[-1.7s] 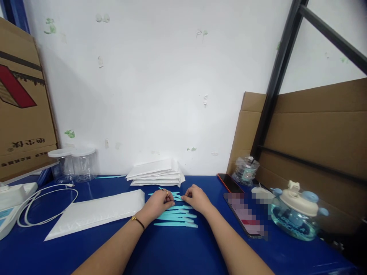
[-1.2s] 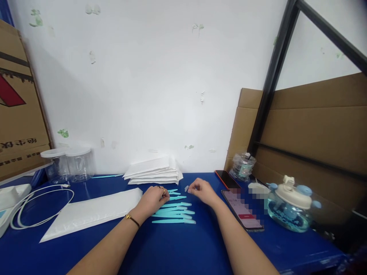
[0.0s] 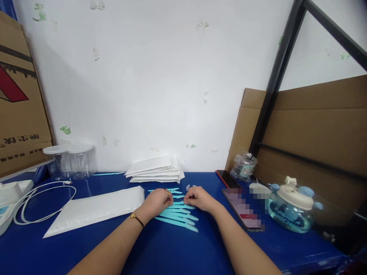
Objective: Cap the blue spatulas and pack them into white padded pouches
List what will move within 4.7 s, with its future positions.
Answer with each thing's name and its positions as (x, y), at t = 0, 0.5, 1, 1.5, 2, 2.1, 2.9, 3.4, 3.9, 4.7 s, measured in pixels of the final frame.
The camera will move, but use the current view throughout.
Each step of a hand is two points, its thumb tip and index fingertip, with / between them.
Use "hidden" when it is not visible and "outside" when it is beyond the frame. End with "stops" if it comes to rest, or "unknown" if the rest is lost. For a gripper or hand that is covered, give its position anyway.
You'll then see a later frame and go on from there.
blue spatula: hidden (172, 192) (172, 192) (172, 192) (171, 194) (171, 192) (172, 187) (174, 189) (177, 199) (174, 200)
clear plastic cap: (188, 187) (188, 187) (188, 187) (188, 187) (188, 187) (188, 187) (188, 187) (188, 188) (187, 189) (184, 194)
left hand: (170, 202)/(170, 206) (168, 196)/(169, 198) (167, 195)/(167, 201) (170, 199)/(171, 203) (165, 194)/(166, 196) (165, 193)/(166, 196) (171, 187)/(172, 196) (172, 189)/(173, 198) (176, 200)/(176, 197) (165, 194)/(169, 194)
right hand: (186, 202)/(184, 204) (196, 189)/(196, 189) (195, 197)/(193, 196) (190, 199)/(188, 199) (201, 189)/(200, 190) (202, 190)/(199, 190) (193, 181)/(192, 180) (187, 187)/(186, 185) (193, 191)/(186, 186) (185, 194)/(182, 191)

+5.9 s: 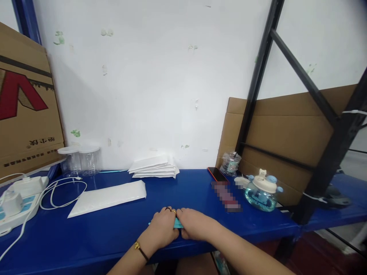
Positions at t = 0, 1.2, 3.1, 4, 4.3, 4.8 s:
white padded pouch: (109, 197) (109, 197) (153, 212) (171, 208) (171, 202) (172, 200)
bunch of blue spatulas: (177, 224) (186, 228) hidden (195, 153) (190, 159) (189, 160)
left hand: (173, 229)/(176, 222) (185, 234)/(189, 229) (162, 229)/(168, 189) (174, 214)/(181, 181) (176, 215)/(180, 181) (177, 213)/(179, 176)
right hand: (184, 229)/(178, 221) (175, 223)/(178, 243) unknown

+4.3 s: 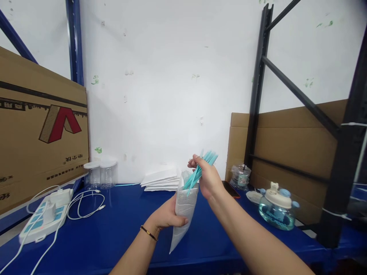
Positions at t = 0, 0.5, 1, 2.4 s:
bunch of blue spatulas: (198, 171) (198, 172) (192, 176) hidden
left hand: (189, 224)/(191, 193) (190, 223)/(189, 188) (190, 243)/(189, 226) (186, 229)/(188, 220)
right hand: (196, 154)/(196, 162) (190, 163)/(189, 171) (180, 178)/(183, 181) (192, 186)/(190, 169)

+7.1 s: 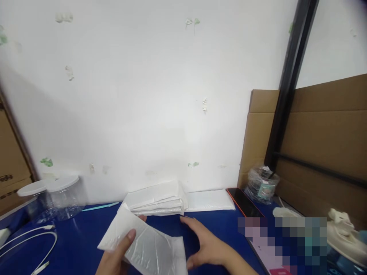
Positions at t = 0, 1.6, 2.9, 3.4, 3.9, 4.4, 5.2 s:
white padded pouch: (146, 246) outside (80, 250) stops
blue spatula: hidden hidden (169, 236) (171, 227) (165, 230) stops
left hand: (135, 226)/(137, 216) outside (168, 232)/(169, 236) (167, 226)/(167, 231) (165, 228)/(166, 224) (163, 236)/(164, 238) (170, 245)/(170, 245)
right hand: (189, 264)/(182, 218) (186, 268)/(183, 256) (188, 228)/(190, 233) (189, 221)/(190, 225) (196, 225)/(195, 224) (199, 228)/(197, 228) (192, 245)/(193, 243)

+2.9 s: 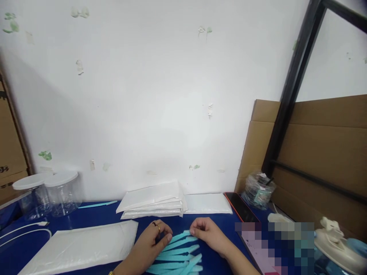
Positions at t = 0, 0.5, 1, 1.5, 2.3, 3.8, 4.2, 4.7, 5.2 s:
blue spatula: (177, 237) (178, 229) (172, 231) stops
left hand: (170, 234)/(171, 238) (169, 228)/(167, 233) (166, 229)/(167, 226) (164, 237)/(164, 239) (171, 247)/(170, 247) (170, 246)/(171, 249) (172, 253)/(171, 248) (169, 241)/(168, 244) (180, 269)/(178, 260)
right hand: (190, 231)/(191, 235) (190, 224)/(191, 228) (196, 228)/(195, 227) (199, 231)/(197, 231) (193, 247)/(194, 246) (194, 243)/(192, 244) (196, 240)/(195, 244) (197, 241)/(197, 243) outside/(195, 269)

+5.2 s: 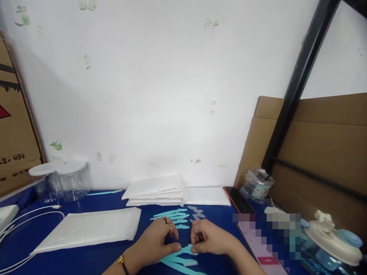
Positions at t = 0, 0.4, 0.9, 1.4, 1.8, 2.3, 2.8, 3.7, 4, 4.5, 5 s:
left hand: (180, 248)/(178, 241) (168, 225)/(168, 227) (176, 247)/(173, 244) (172, 231)/(169, 227) (176, 240)/(174, 241) (182, 259)/(180, 243) (176, 237)/(173, 239) (171, 217)/(169, 226) (171, 220)/(168, 224) (170, 223)/(169, 225) (175, 227)/(173, 229)
right hand: (193, 255)/(194, 249) (197, 225)/(199, 221) (189, 255)/(191, 250) (191, 241)/(195, 236) (188, 247)/(190, 243) (199, 218)/(200, 220) (196, 236)/(199, 244) (198, 211)/(191, 204) (197, 211)/(195, 213) (193, 213)/(192, 218) (186, 222)/(187, 227)

